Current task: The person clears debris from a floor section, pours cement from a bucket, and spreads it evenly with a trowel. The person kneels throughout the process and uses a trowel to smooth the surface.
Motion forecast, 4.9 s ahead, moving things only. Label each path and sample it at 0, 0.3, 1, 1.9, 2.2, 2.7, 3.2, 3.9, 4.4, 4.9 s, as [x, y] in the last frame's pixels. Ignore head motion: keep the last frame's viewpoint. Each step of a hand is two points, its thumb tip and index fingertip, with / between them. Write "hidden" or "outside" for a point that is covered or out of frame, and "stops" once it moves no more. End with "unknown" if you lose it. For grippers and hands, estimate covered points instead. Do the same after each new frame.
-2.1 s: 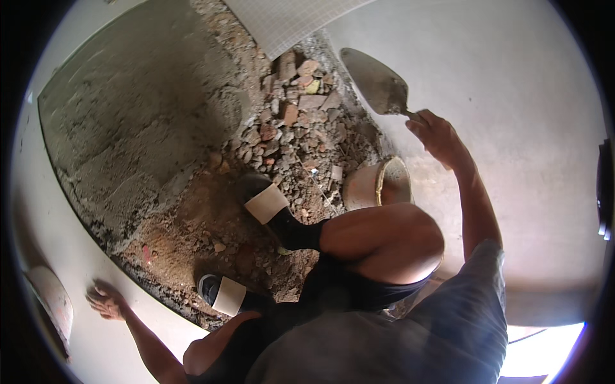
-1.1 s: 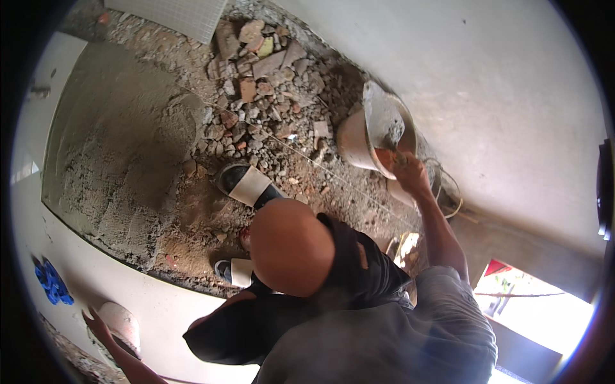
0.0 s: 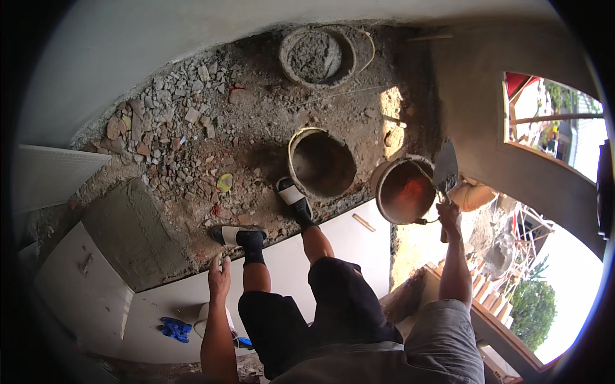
steel trowel with wooden handle: [446, 178] [439, 180] [462, 232] [405, 199] [447, 226] [437, 211] [378, 116] [376, 67] [319, 74] [311, 70]
empty bucket with orange interior: [404, 190] [407, 188] [387, 230] [453, 199] stops
empty cement-coated bucket: [322, 165] [325, 162] [318, 169] [392, 184] [405, 203] [421, 207] [431, 189] hidden hidden hidden
left hand: [225, 258]/[220, 253] [294, 177]/[277, 172] [268, 179]/[256, 175] [362, 237]/[355, 209] [313, 229]/[303, 213] [223, 245]/[208, 239] [268, 255]/[253, 249] [289, 306]/[282, 310] [300, 282]/[290, 284] [298, 313]/[290, 318]
right hand: [438, 205]/[441, 206] [431, 200]/[434, 205] [451, 238]/[449, 245] [394, 209]/[390, 214] [435, 229]/[430, 234] [424, 215]/[424, 221] [380, 143]/[384, 146] [387, 82]/[398, 82] [318, 83]/[324, 82] [311, 80]/[312, 81]

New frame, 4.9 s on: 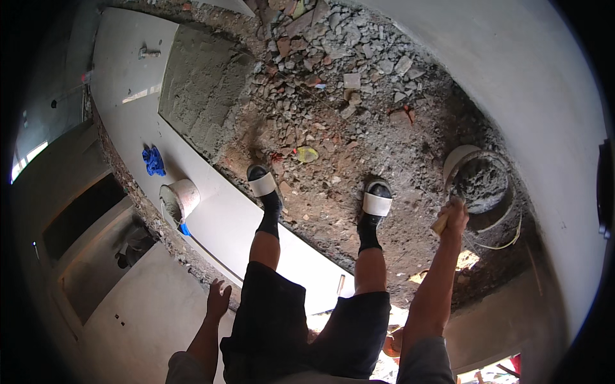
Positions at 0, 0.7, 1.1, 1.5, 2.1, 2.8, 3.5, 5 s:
steel trowel with wooden handle: [465, 192] [416, 166] [269, 64] [240, 66] [251, 80] [233, 78] [242, 63] [182, 111]
left hand: [229, 289]/[221, 281] [228, 209]/[223, 208] [207, 167]/[203, 172] [209, 164]/[204, 170] [211, 163]/[204, 170] unknown
right hand: [453, 198]/[454, 198] [396, 187]/[400, 185] [278, 79]/[281, 73] [241, 80]/[252, 82] [250, 100]/[263, 103] [232, 90]/[238, 94] [244, 77]/[255, 75] [185, 118]/[194, 116]

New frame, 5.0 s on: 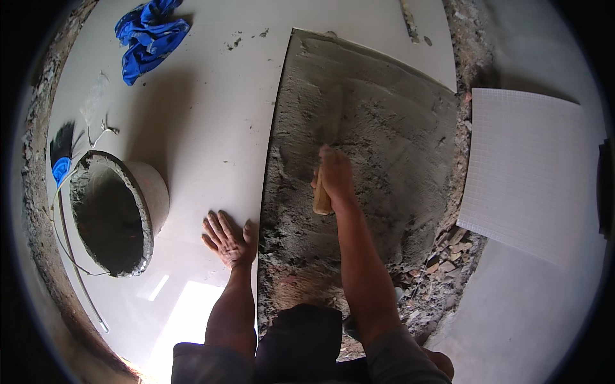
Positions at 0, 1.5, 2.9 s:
steel trowel with wooden handle: [331, 130] [312, 253] [433, 375]
right hand: [326, 151]/[322, 159] [339, 279]/[348, 270] outside

